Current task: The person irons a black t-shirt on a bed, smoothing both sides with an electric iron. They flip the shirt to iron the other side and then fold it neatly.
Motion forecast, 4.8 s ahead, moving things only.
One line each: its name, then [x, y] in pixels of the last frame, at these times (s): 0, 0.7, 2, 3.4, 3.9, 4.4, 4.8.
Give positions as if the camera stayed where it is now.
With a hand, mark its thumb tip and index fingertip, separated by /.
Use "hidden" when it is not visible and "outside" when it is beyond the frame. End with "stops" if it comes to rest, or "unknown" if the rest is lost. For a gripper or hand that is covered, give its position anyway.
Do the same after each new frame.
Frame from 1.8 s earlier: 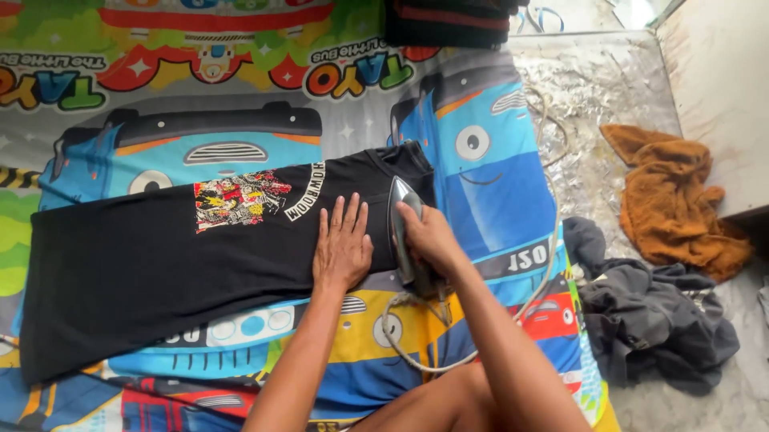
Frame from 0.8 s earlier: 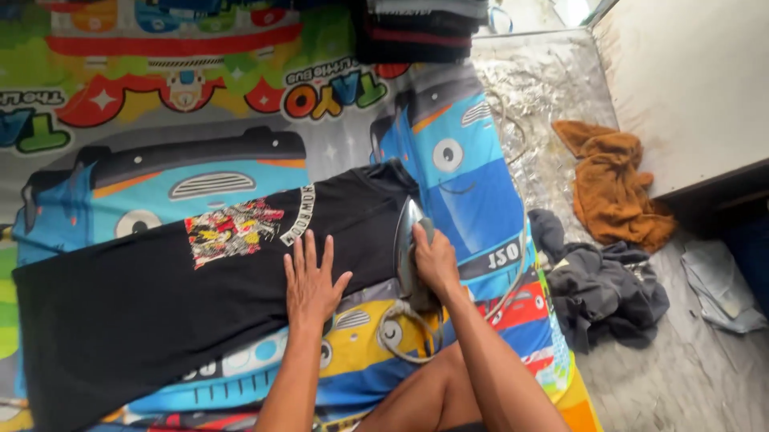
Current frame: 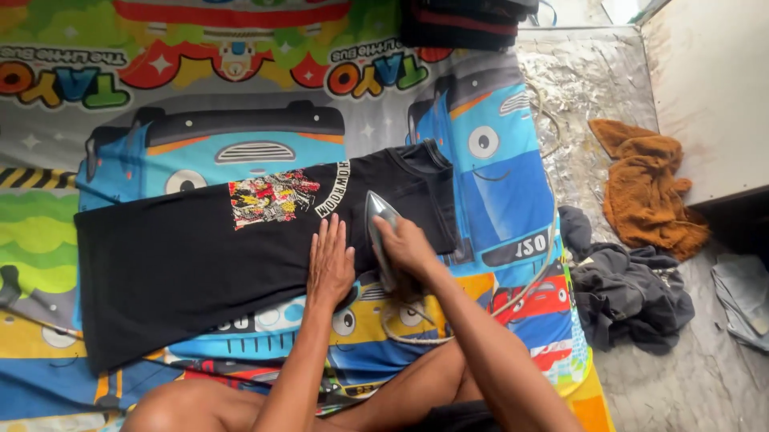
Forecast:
electric iron: [392, 244] [372, 244] [441, 219] [449, 210] [452, 216] [393, 202] [434, 182]
left hand: [351, 249]/[343, 222] [350, 266]/[339, 236] [408, 227]/[401, 198] [404, 220]/[395, 187] [404, 221]/[396, 188] [365, 204]/[354, 174] [364, 203]/[355, 173]
right hand: [376, 216]/[386, 235] [364, 211]/[364, 239] [432, 194]/[444, 207] [449, 180]/[453, 198] [456, 182]/[458, 200] [376, 183]/[394, 195] [428, 155]/[440, 171]

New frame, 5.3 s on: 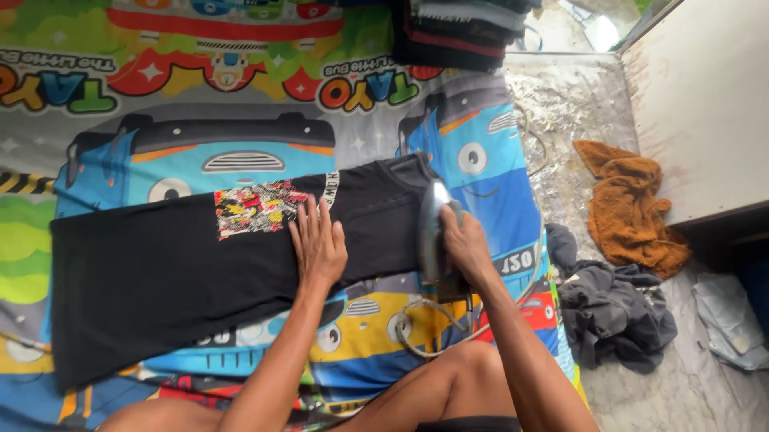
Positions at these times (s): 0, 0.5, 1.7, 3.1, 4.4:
electric iron: [441, 238] [369, 238] [487, 240] [497, 243] [497, 243]
black t-shirt with graphic print: [240, 260] [240, 260] [240, 260] [195, 274] [205, 266]
left hand: [338, 226]/[323, 200] [346, 250]/[327, 224] [443, 278]/[430, 242] [208, 267]/[225, 266] [239, 233]/[206, 214]
right hand: [443, 206]/[442, 232] [360, 210]/[373, 225] [478, 197]/[479, 187] [294, 207]/[305, 199] [307, 186]/[320, 189]

